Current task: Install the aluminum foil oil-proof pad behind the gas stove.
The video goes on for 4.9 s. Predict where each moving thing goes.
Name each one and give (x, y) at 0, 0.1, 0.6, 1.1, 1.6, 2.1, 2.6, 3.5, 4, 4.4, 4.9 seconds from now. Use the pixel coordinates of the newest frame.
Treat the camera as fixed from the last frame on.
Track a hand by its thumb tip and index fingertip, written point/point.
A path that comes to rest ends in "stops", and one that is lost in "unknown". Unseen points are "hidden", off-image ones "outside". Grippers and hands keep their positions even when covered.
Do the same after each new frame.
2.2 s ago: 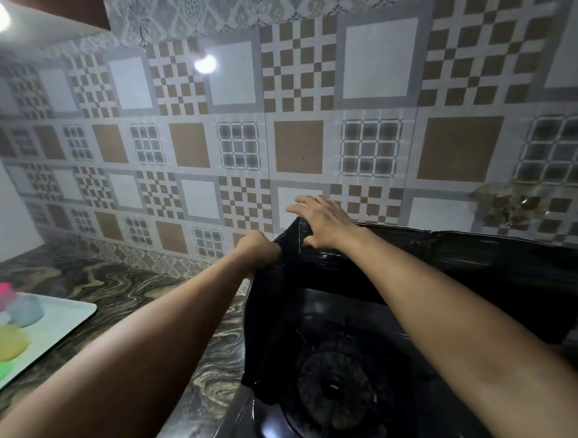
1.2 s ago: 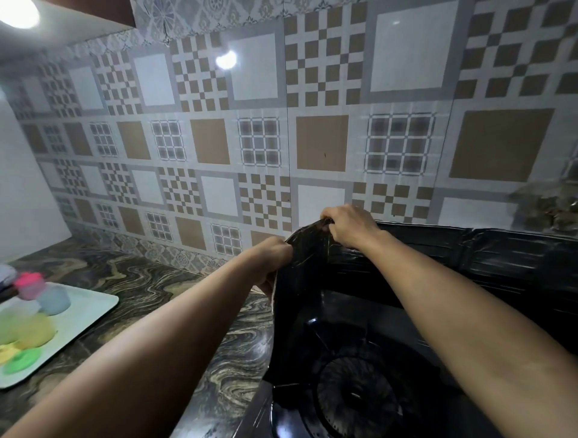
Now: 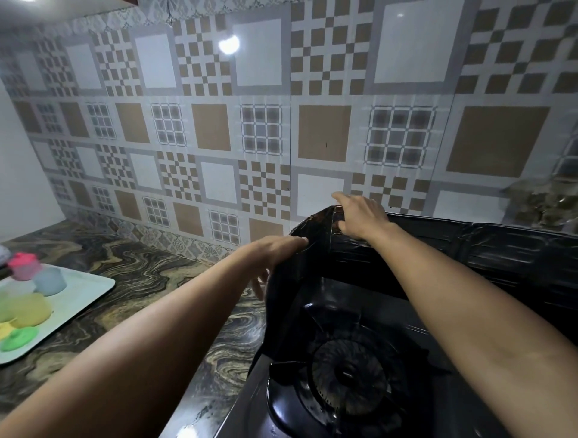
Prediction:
black foil splash guard: (372, 251) (373, 251) (377, 249) (363, 250) (359, 247) (361, 247) (364, 247) (363, 254) (364, 250) (360, 251) (365, 254)
left hand: (309, 239)/(295, 264) (311, 236)/(296, 259) (292, 256)/(277, 265) (256, 298)/(254, 293) (255, 308)/(243, 330) (266, 322)/(254, 347) (274, 332)/(260, 349) (270, 349)/(255, 349) (260, 346)/(244, 374) (267, 352)/(245, 372) (261, 370)/(241, 352)
right hand: (341, 220)/(336, 193) (349, 222)/(350, 194) (394, 228)/(397, 202) (306, 239)/(300, 214) (312, 226)/(298, 229) (316, 234)/(300, 219) (323, 231)/(303, 215) (358, 249)/(354, 214) (385, 274)/(390, 239) (376, 300)/(382, 262) (377, 354)/(385, 306)

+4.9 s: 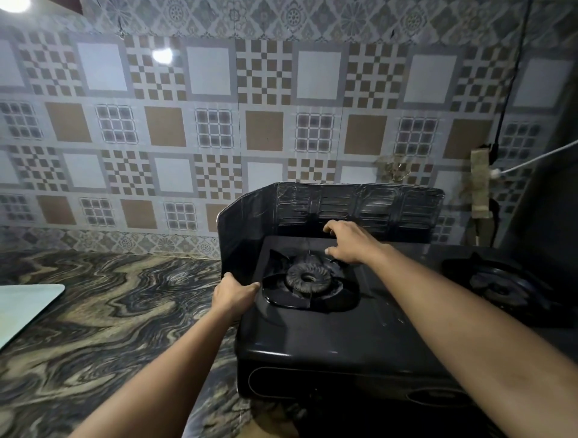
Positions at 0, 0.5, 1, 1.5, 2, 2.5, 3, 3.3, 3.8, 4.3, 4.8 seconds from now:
brown cloth: (271, 421) (271, 421) outside outside outside (299, 394) (274, 347) (286, 317) (361, 267) (399, 229) (394, 212)
left hand: (258, 282)/(237, 283) (222, 375)/(224, 380) outside outside outside (249, 374)/(246, 383) (275, 275)/(281, 281) (231, 227)/(232, 225) (327, 246)/(315, 240) (381, 201)/(390, 191) (402, 189)/(395, 195)
right hand: (325, 251)/(325, 227) (290, 341)/(295, 328) outside outside outside (341, 390)/(339, 388) (293, 412)/(275, 364) (322, 350)/(319, 335) (413, 242)/(415, 234) (433, 200)/(430, 195) (423, 184)/(423, 176)

